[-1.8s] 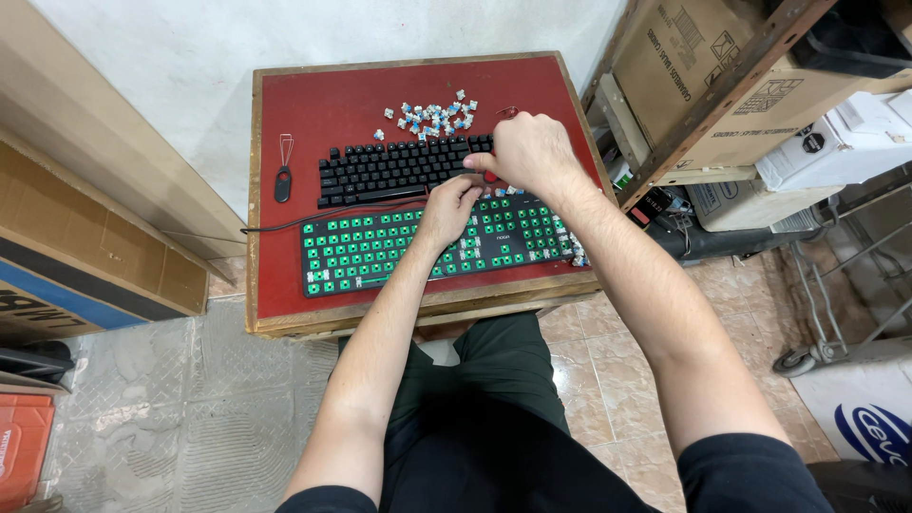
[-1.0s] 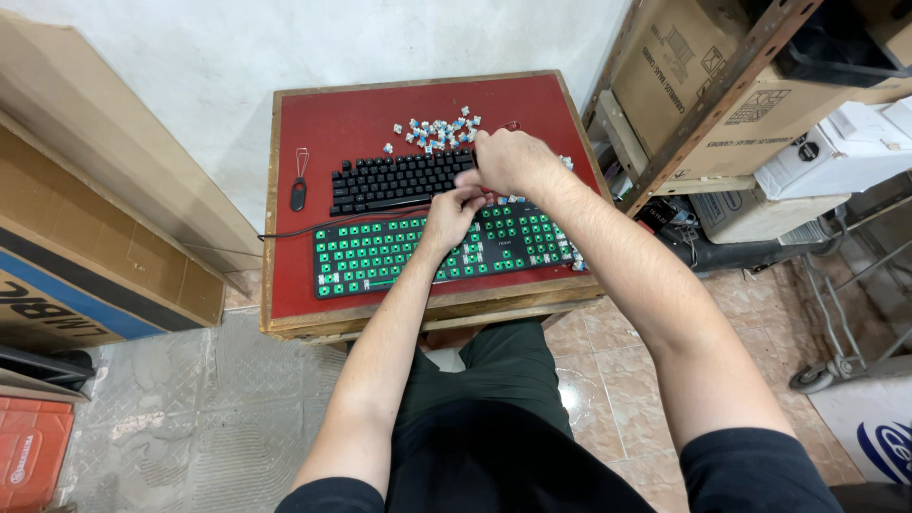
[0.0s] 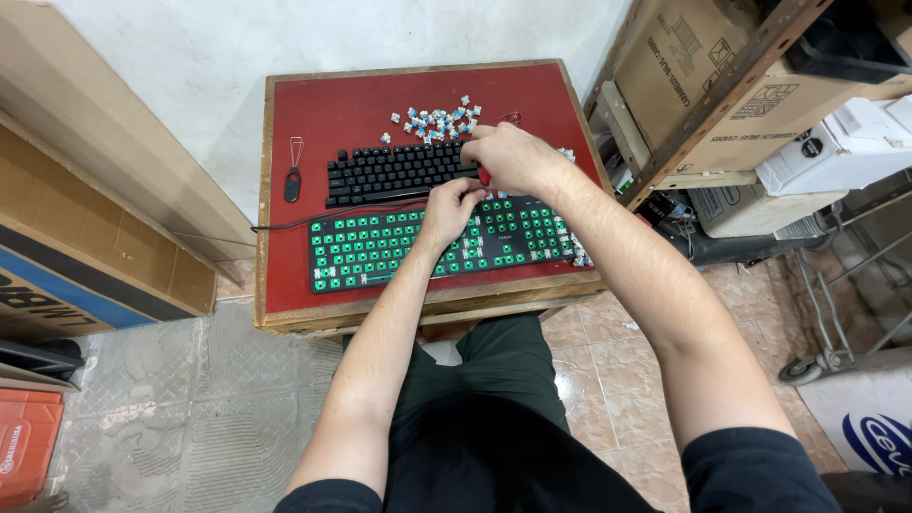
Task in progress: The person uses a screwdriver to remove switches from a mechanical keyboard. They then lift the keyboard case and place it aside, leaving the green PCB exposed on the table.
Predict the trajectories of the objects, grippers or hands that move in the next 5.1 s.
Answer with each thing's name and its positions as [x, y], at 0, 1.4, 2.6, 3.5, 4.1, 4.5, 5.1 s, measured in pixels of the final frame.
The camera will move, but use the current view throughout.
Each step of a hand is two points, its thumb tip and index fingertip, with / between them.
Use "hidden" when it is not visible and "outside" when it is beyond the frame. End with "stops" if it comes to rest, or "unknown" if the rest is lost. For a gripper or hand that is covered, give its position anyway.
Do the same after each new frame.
red and blue screwdriver: [484, 177] [494, 176] [523, 161] [521, 163] [490, 174] [427, 161] [418, 165]
left hand: [487, 191]/[488, 187] [477, 209]/[480, 202] [483, 176]/[474, 170] [504, 95]/[508, 95] [449, 162]/[454, 155] [424, 207]/[429, 197] [423, 207]/[429, 199]
right hand: [487, 190]/[471, 167] [517, 177]/[516, 181] [531, 171]/[522, 169] [528, 176]/[521, 174] [499, 175]/[508, 166] [418, 163]/[426, 124] [409, 177]/[417, 146]

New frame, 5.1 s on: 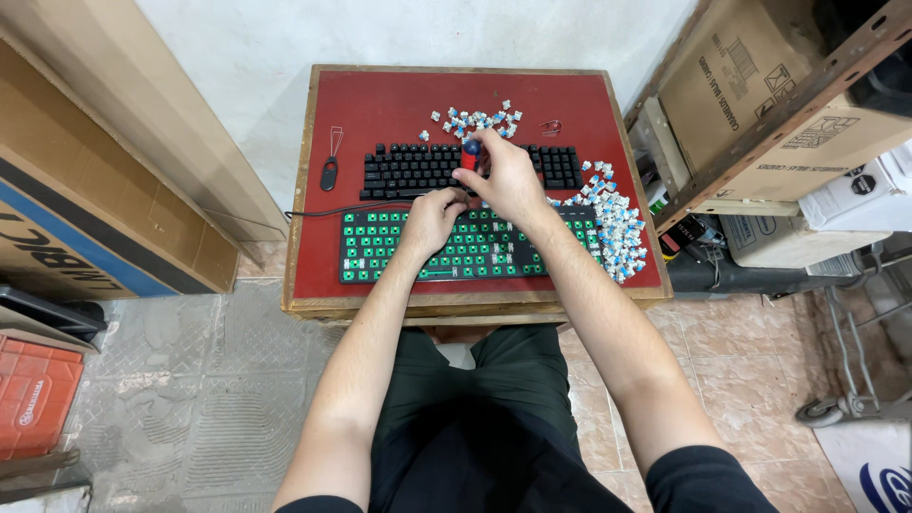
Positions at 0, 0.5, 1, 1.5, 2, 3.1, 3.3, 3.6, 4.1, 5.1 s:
red and blue screwdriver: [469, 162] [463, 173] [470, 188] [469, 185] [469, 179] [585, 198] [573, 200] [565, 201] [562, 199] [553, 200]
left hand: [465, 204]/[471, 197] [467, 205]/[471, 200] [478, 206]/[470, 198] [470, 199]/[471, 197] [480, 209]/[470, 203] [506, 178]/[506, 175] [530, 147]/[530, 143] [548, 123]/[546, 122] [546, 115]/[548, 117] [549, 179]/[553, 170]
right hand: [458, 174]/[470, 144] [462, 189]/[461, 174] [444, 180]/[480, 150] [477, 187]/[464, 183] [468, 188]/[477, 172] [567, 193]/[570, 186] [552, 197]/[552, 193] [545, 198]/[545, 197] [543, 197]/[545, 195] [535, 201]/[537, 200]

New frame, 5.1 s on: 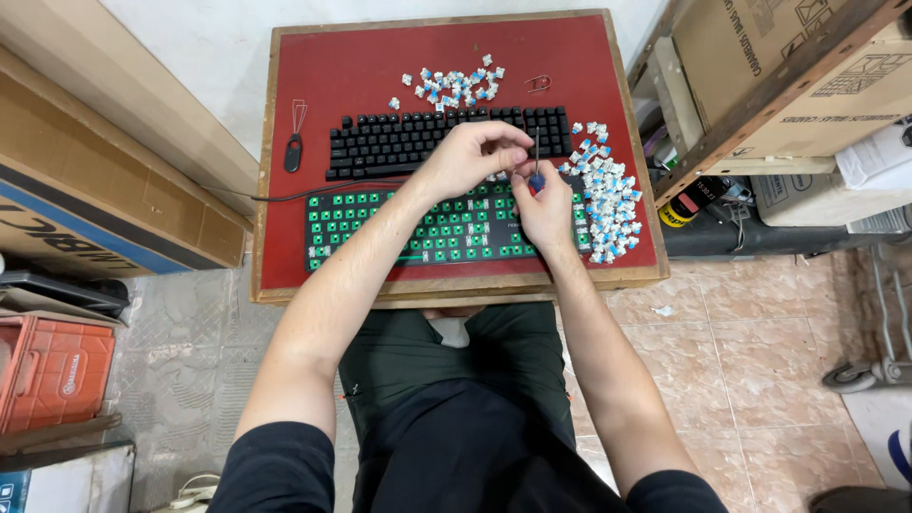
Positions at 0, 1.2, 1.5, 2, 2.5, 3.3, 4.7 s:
red and blue screwdriver: [537, 175] [468, 164] [434, 157] [399, 184] [350, 205] [282, 220] [274, 239]
left hand: [526, 155]/[532, 143] [446, 203]/[455, 194] [432, 207]/[439, 199] [391, 181]/[388, 151] [350, 200]/[340, 172] [278, 216]/[262, 190] [286, 234]/[253, 219]
right hand: [517, 177]/[519, 176] [462, 157]/[469, 120] [426, 183]/[434, 157] [406, 213]/[403, 205] [369, 240]/[367, 237] [322, 249]/[311, 239] [307, 267]/[303, 258]

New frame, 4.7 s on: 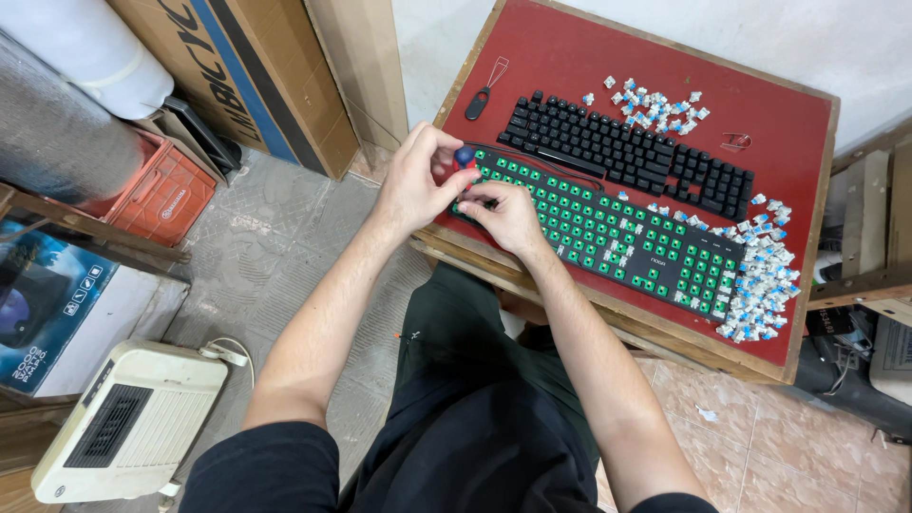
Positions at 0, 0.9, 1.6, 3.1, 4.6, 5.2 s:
left hand: [478, 170]/[460, 144] [476, 173]/[476, 158] [484, 172]/[481, 150] [477, 175]/[475, 156] [477, 168]/[480, 145] [462, 169]/[477, 144]

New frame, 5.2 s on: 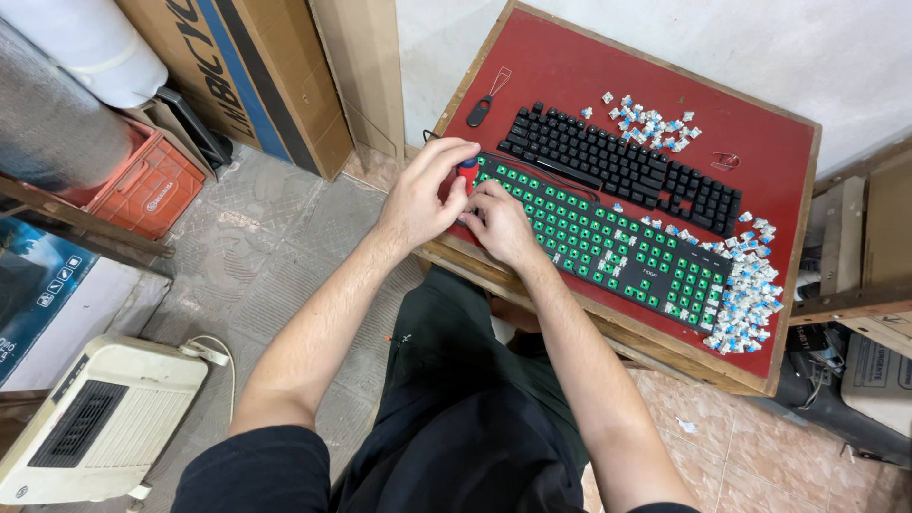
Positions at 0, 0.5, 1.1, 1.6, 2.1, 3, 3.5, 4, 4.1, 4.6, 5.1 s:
red and blue screwdriver: [466, 180] [459, 154] [558, 169] [556, 169] [560, 168] [565, 144] [562, 162] [562, 164] [561, 170] [558, 169] [564, 175]
left hand: [466, 173]/[482, 150] [456, 153]/[455, 120] [553, 177]/[565, 158] [548, 180]/[554, 165] [547, 177]/[558, 162] [564, 132]/[569, 91] [565, 152]/[581, 121] [557, 156]/[580, 128] [557, 160]/[581, 138] [563, 177]/[556, 157] [551, 188]/[560, 178]
right hand: [462, 217]/[466, 211] [475, 197]/[475, 197] [666, 177]/[665, 168] [735, 156]/[731, 147] [688, 143]/[684, 139] [557, 191]/[554, 178] [540, 200]/[540, 198] [538, 202]/[539, 199] [536, 205]/[537, 201] [565, 167]/[567, 150] [575, 173]/[549, 152]

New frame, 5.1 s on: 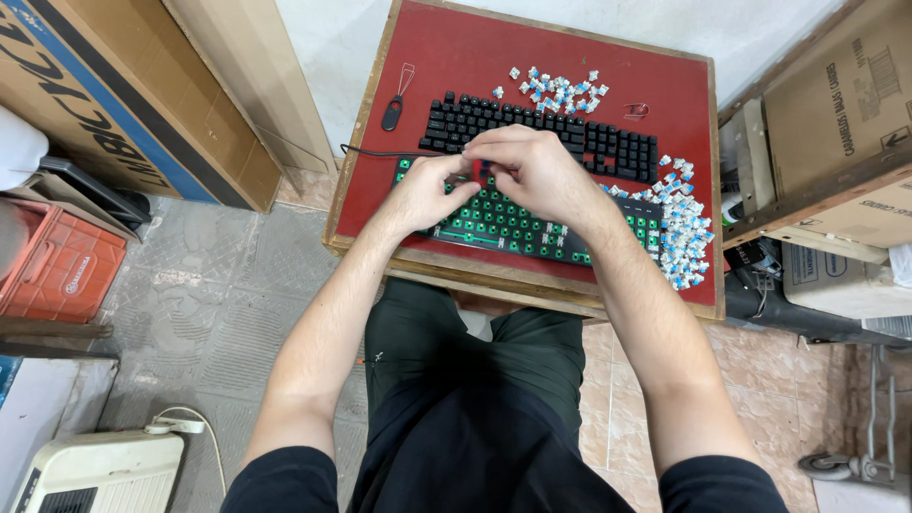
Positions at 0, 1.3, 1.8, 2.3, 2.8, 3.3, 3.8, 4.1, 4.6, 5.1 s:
red and blue screwdriver: [483, 172] [478, 176] [475, 179] [472, 181] [516, 181] [557, 181] [561, 189] [556, 184] [506, 176] [487, 166]
left hand: [477, 184]/[483, 172] [479, 199]/[480, 197] [477, 203]/[472, 198] [479, 206]/[472, 199] [475, 213]/[471, 204] [472, 197]/[467, 202] [471, 206]/[468, 198] [470, 204]/[466, 199] [481, 201]/[491, 197] [479, 195]/[486, 192]
right hand: [494, 167]/[463, 153] [453, 152]/[502, 158] [465, 192]/[469, 192] [458, 161]/[495, 165] [495, 173]/[486, 183] [582, 193]/[566, 178] [575, 210]/[575, 189] [570, 205]/[575, 182] [499, 159]/[518, 160] [471, 151]/[499, 148]

